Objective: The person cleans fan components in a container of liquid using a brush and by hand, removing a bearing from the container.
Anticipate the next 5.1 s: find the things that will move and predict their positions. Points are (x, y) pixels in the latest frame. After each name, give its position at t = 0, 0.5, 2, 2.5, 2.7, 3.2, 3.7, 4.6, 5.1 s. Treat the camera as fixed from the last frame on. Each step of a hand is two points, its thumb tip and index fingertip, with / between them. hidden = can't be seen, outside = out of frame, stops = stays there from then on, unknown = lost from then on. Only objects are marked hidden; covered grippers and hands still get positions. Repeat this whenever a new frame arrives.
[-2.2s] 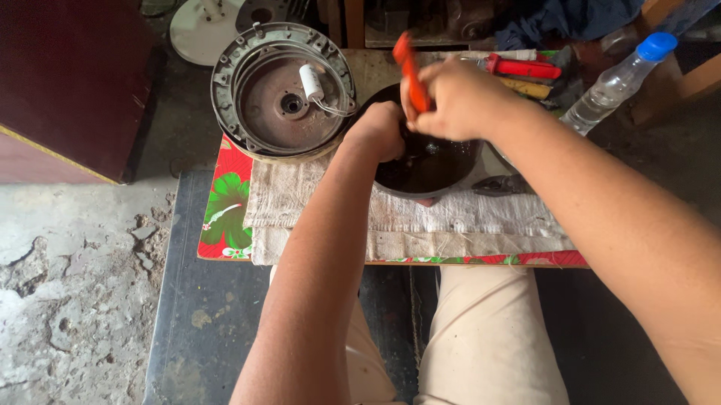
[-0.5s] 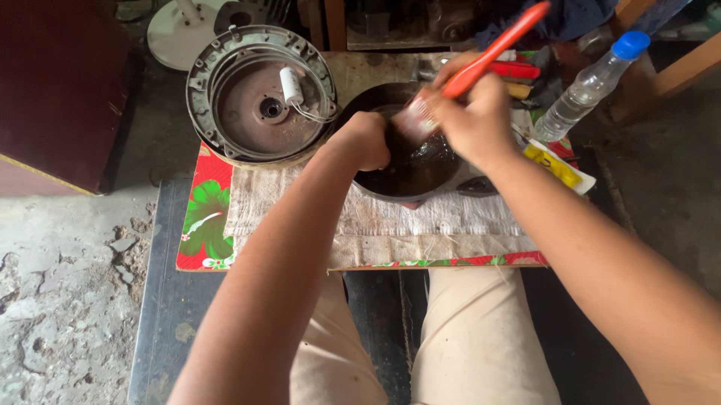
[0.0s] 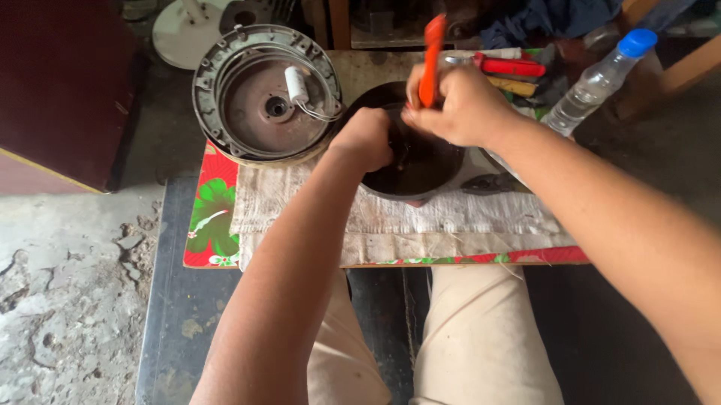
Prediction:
orange-handled paintbrush: (428, 85) (439, 98) (422, 110) (425, 100) (428, 97) (442, 99) (441, 83) (432, 113) (424, 115)
left hand: (389, 159)/(388, 143) (390, 162)/(391, 142) (388, 160)/(389, 142) (401, 154)/(402, 138) (391, 159)/(392, 144) (386, 163)/(391, 140) (390, 171)/(392, 149) (388, 156)/(393, 133) (386, 158)/(390, 136)
right hand: (404, 125)/(418, 116) (423, 133)/(427, 118) (418, 146)/(411, 132) (408, 141)/(401, 124) (409, 135)/(402, 117) (412, 140)/(408, 124) (412, 131)/(408, 116) (414, 142)/(413, 126) (422, 150)/(422, 134)

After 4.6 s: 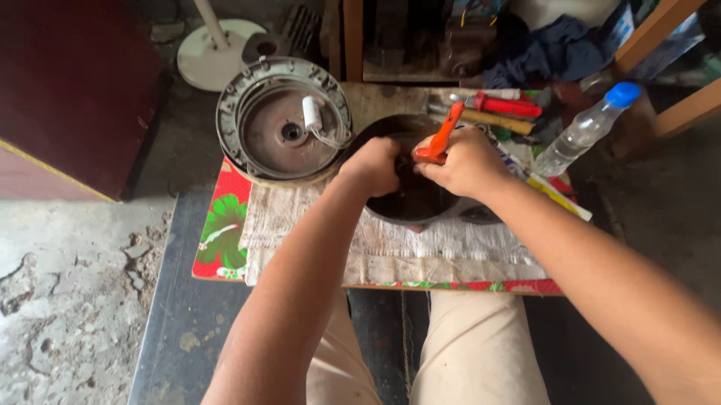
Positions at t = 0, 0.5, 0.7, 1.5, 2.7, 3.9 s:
orange-handled paintbrush: (437, 144) (429, 145) (431, 135) (424, 140) (417, 134) (444, 126)
left hand: (394, 181)/(400, 160) (392, 183)/(396, 163) (392, 184)/(395, 165) (391, 183)/(390, 170) (384, 158)/(385, 155) (403, 196)/(405, 171)
right hand: (420, 170)/(419, 155) (427, 177)/(427, 162) (418, 169)/(420, 149) (421, 170)/(435, 155) (418, 163)/(424, 146) (422, 160)/(419, 144)

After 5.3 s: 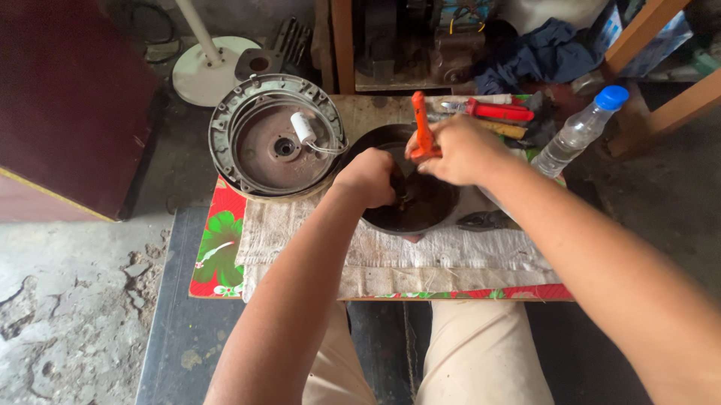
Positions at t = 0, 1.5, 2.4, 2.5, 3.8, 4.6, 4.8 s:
orange-handled paintbrush: (425, 139) (434, 143) (440, 140) (428, 152) (427, 138) (430, 140) (430, 143)
right hand: (422, 171)/(415, 157) (407, 173)/(405, 158) (418, 172)/(412, 152) (421, 179)/(411, 159) (403, 167)/(402, 152) (421, 167)/(415, 152) (418, 169)/(414, 152)

